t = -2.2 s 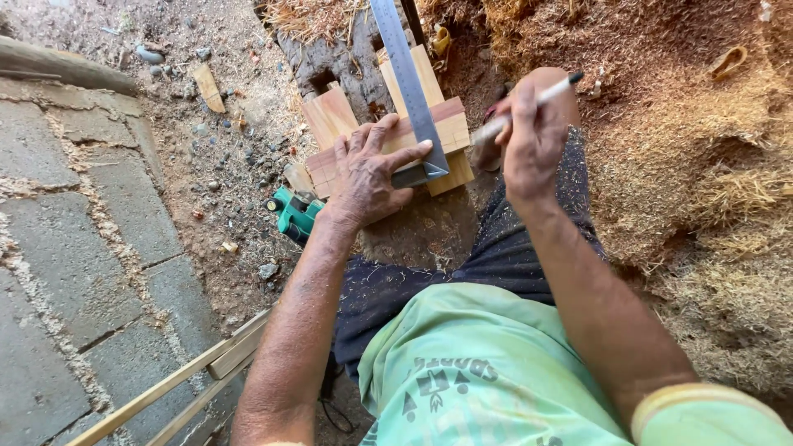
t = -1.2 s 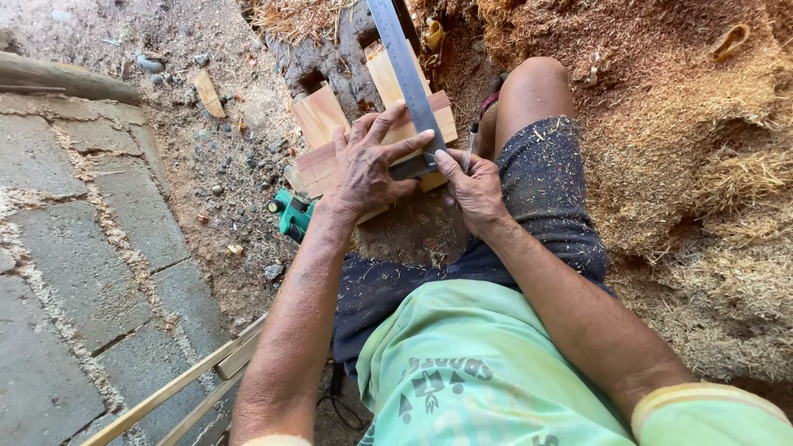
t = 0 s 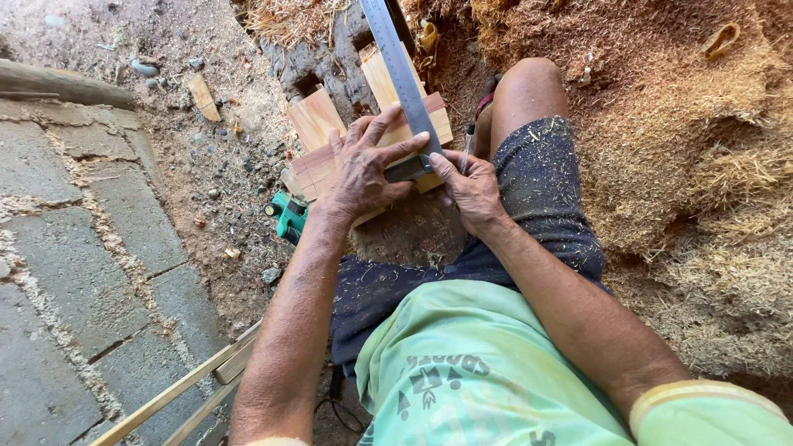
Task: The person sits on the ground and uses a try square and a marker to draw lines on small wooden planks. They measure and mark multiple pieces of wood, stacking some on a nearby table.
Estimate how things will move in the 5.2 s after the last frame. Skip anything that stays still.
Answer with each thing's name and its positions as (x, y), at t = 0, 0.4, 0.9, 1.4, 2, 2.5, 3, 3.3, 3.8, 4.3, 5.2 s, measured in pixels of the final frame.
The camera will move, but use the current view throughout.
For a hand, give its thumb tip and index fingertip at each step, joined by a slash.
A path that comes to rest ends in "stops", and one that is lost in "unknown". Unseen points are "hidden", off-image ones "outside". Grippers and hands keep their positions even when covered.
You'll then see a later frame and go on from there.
metal try square: (404, 84) (405, 89) (403, 87) (402, 87) (395, 100) (253, 261) (306, 297) (311, 297) (309, 306) (310, 302) (313, 301)
white marker with black cap: (467, 149) (504, 123) (463, 99) (438, 66) (516, 102) (387, 221) (403, 228) (406, 211) (383, 151) (296, 23) (385, 188)
small pale brown wooden plank: (387, 151) (387, 151) (387, 151) (387, 151) (387, 151) (385, 175) (407, 194) (406, 195) (363, 152) (297, 50) (306, 58)
small light orange wooden plank: (382, 141) (382, 141) (382, 141) (382, 141) (382, 141) (382, 141) (382, 141) (382, 141) (382, 141) (382, 141) (381, 159)
left hand: (407, 194)/(425, 141) (406, 192)/(424, 144) (406, 193)/(425, 147) (405, 195)/(425, 148) (380, 169)/(393, 142) (286, 306)/(284, 312) (341, 308)/(336, 319) (342, 307)/(337, 317) (338, 315)/(334, 325) (342, 311)/(339, 322) (342, 310)/(337, 320)
right hand: (436, 160)/(428, 156) (484, 138)/(470, 144) (453, 95)/(453, 111) (427, 61)/(434, 79) (513, 88)/(502, 96) (398, 213)/(373, 182) (413, 213)/(399, 198) (422, 226)/(402, 183) (384, 194)/(350, 127) (314, 74)/(277, 12) (387, 179)/(356, 158)

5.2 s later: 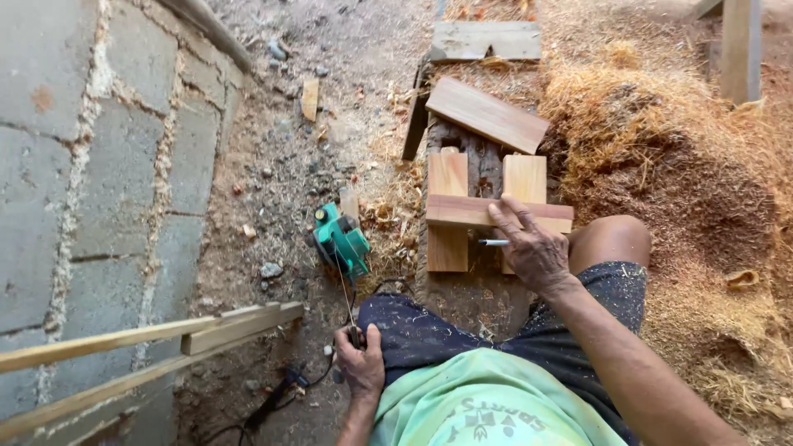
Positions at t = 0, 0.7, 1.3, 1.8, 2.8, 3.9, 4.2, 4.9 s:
metal try square: (347, 304) (350, 305) (351, 307) (350, 309) (403, 192) (404, 227) (396, 223) (364, 218)
white marker with black cap: (498, 243) (494, 283) (519, 219) (479, 266) (728, 310) (543, 255) (527, 253) (500, 276)
small light orange wooden plank: (498, 219) (487, 245) (484, 253) (487, 253) (688, 277) (506, 234) (490, 233) (473, 237)
small wooden plank with reddish edge: (499, 206) (499, 206) (499, 206) (499, 206) (494, 222) (468, 214) (468, 214) hidden
left hand: (373, 326)/(358, 333) (372, 323)/(359, 329) (374, 325)/(360, 330) (374, 326)/(360, 330) (430, 220)/(417, 225) (432, 259)/(419, 269) (422, 254)/(407, 261) (362, 275)/(371, 256)
right hand: (501, 237)/(492, 207) (493, 265)/(485, 260) (504, 226)/(512, 194) (479, 279)/(470, 235) (681, 284)/(667, 260) (518, 238)/(518, 245) (496, 242)/(495, 254) (479, 273)/(481, 255)

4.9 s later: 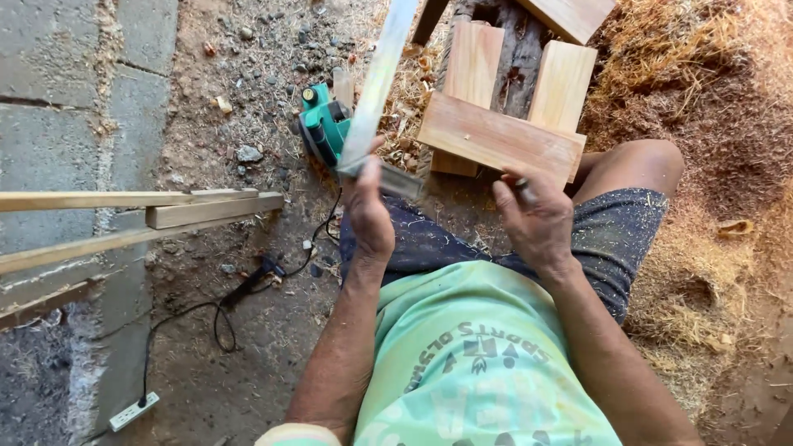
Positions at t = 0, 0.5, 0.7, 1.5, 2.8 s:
metal try square: (375, 89) (319, 98) (443, 95) (482, 76) (480, 99)
white marker with black cap: (524, 190) (512, 208) (510, 175) (494, 149) (432, 116)
small light orange wooden plank: (501, 140) (511, 136) (509, 134) (511, 123) (511, 123)
left hand: (364, 162)/(376, 142) (361, 180)/(355, 168) (437, 182)/(435, 175) (489, 174)/(470, 170) (457, 131)/(445, 123)
right hand: (500, 183)/(507, 162) (480, 212)/(484, 212) (475, 197)/(495, 137) (490, 184)/(472, 137) (504, 186)/(484, 145)

